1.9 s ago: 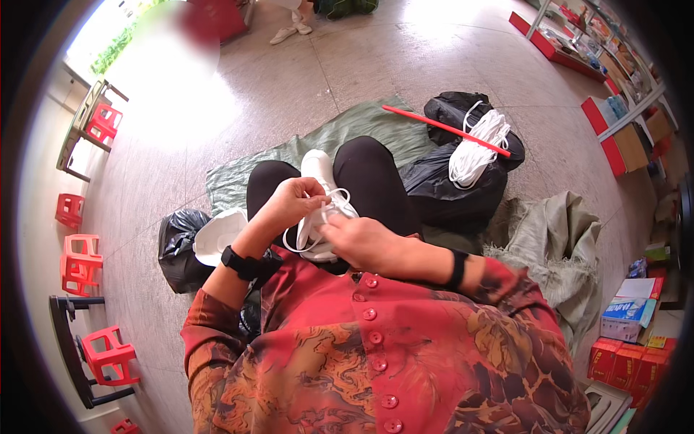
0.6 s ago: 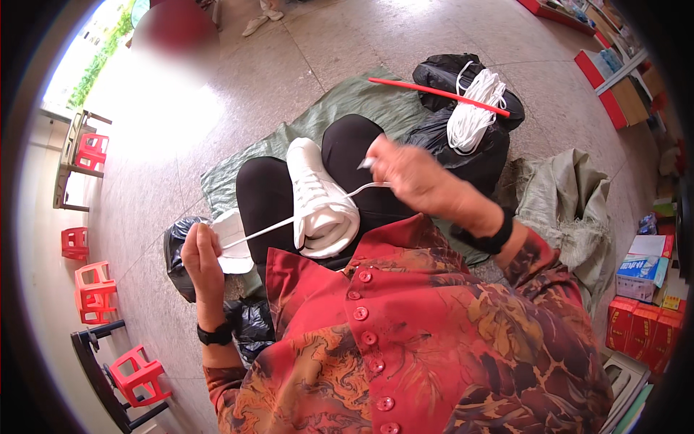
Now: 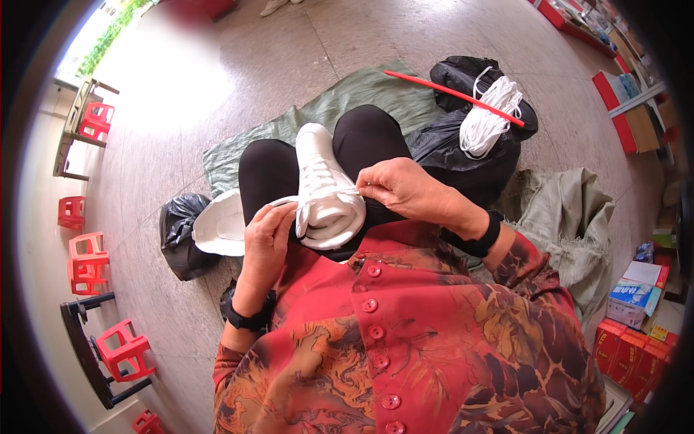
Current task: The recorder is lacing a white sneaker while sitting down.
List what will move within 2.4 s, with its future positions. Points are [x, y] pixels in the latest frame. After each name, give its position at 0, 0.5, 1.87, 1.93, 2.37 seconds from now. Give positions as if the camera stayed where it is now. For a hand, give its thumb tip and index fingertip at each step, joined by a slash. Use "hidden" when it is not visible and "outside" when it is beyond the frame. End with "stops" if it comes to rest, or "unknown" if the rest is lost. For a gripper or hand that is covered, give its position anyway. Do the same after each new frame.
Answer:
left hand: [291, 215]/[296, 205] [293, 215]/[296, 207] [300, 223]/[299, 224] stops
right hand: [363, 193]/[364, 190] [362, 190]/[360, 186] [357, 202]/[353, 198] [352, 204]/[349, 200] [337, 201]/[336, 194]

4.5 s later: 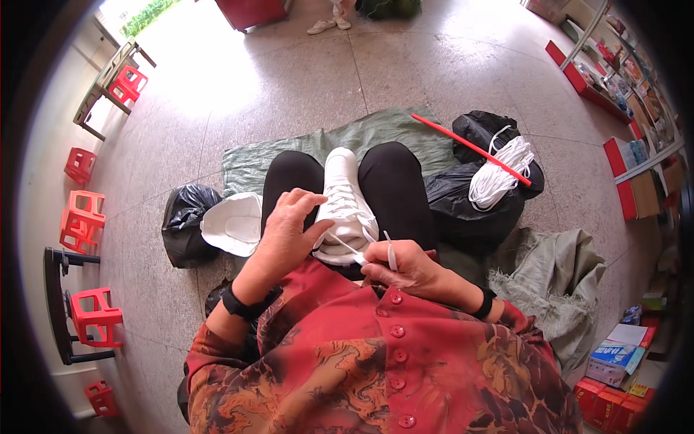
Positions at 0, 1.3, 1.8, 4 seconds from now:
white sneaker upper: [345, 208] [352, 206] [340, 188] [341, 199]
white shoelace: [343, 222] [359, 224] [338, 195] [339, 201]
left hand: [327, 219]/[324, 203] [347, 208]/[349, 202] [352, 221]/[365, 222] [326, 233]/[335, 224]
right hand: [364, 271]/[370, 272] [369, 265]/[377, 267] [308, 247]/[313, 252] [337, 250]/[336, 247]

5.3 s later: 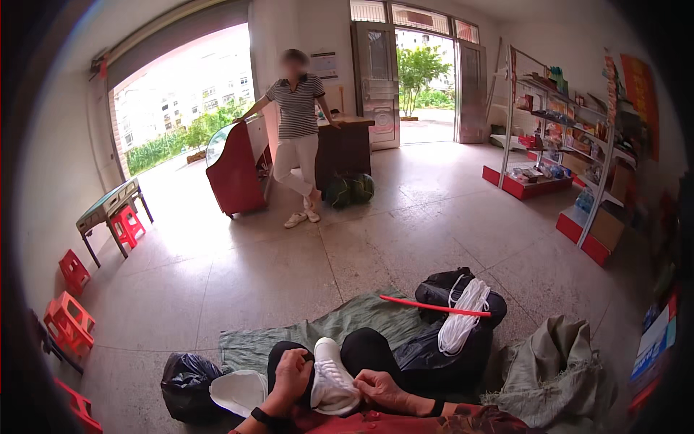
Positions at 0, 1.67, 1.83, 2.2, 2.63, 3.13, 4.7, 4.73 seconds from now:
left hand: [311, 363]/[305, 355] [311, 401]/[270, 369] [309, 402]/[268, 370] [278, 381]/[248, 363] [306, 394]/[265, 368] [306, 396]/[265, 370] [302, 386]/[275, 362] [302, 385]/[275, 361]
right hand: [354, 382]/[355, 387] [365, 378]/[368, 379] [360, 377]/[363, 378] [351, 359]/[352, 349] [358, 379]/[359, 377] [359, 380]/[361, 378] [369, 378]/[372, 376] [368, 377]/[371, 375]

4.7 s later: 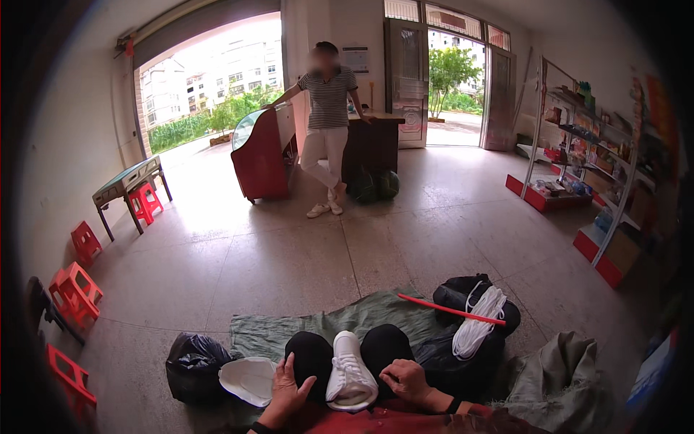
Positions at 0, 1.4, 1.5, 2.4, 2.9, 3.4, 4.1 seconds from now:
left hand: [315, 381]/[290, 354] [308, 378]/[282, 361] [308, 378]/[281, 361] [251, 356]/[258, 361] [285, 390]/[290, 376] [253, 398]/[238, 401] [250, 398]/[246, 395]

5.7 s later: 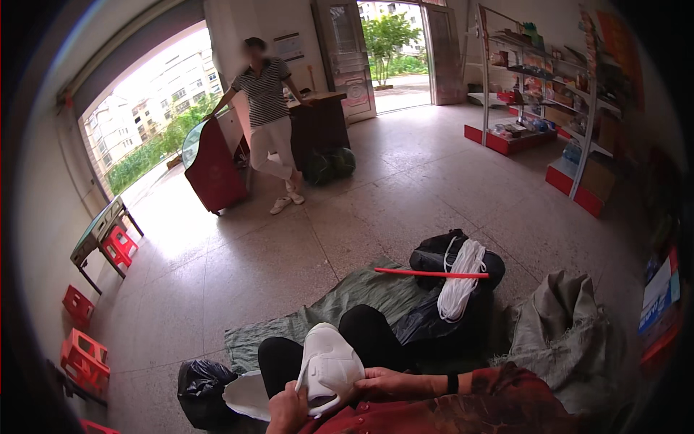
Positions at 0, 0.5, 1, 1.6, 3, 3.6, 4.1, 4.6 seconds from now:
white shoelace: hidden hidden hidden hidden [437, 312] [357, 341] [354, 350] [333, 354]
left hand: [303, 387]/[296, 391] [327, 375]/[317, 375] [347, 393]/[319, 370] [299, 385]/[298, 380] [315, 373]/[313, 373] [293, 345]/[300, 356] [202, 356]/[203, 362] [315, 382]/[311, 375]
right hand: [354, 386]/[343, 387] [334, 363]/[339, 344] [346, 382]/[352, 354] [430, 323]/[428, 319] [431, 332]/[431, 331] [389, 367]/[392, 368] [485, 287]/[484, 286] [371, 376]/[372, 372]

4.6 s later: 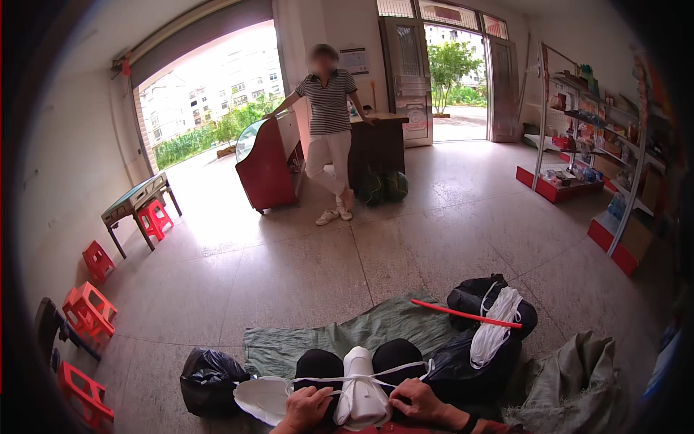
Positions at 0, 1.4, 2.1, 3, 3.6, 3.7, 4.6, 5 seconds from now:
left hand: [333, 400]/[332, 392] [331, 394]/[335, 386] [355, 412]/[336, 393] [334, 387]/[332, 389] [336, 380]/[336, 378] [338, 380]/[337, 377] [340, 378]/[338, 380] [337, 384]/[336, 385]
right hand: [391, 404]/[394, 400] [378, 383]/[380, 375] [367, 412]/[367, 391] [376, 378]/[378, 378] [371, 376]/[374, 376] [369, 376]/[375, 376] [372, 377]/[375, 377] [367, 382]/[368, 381]

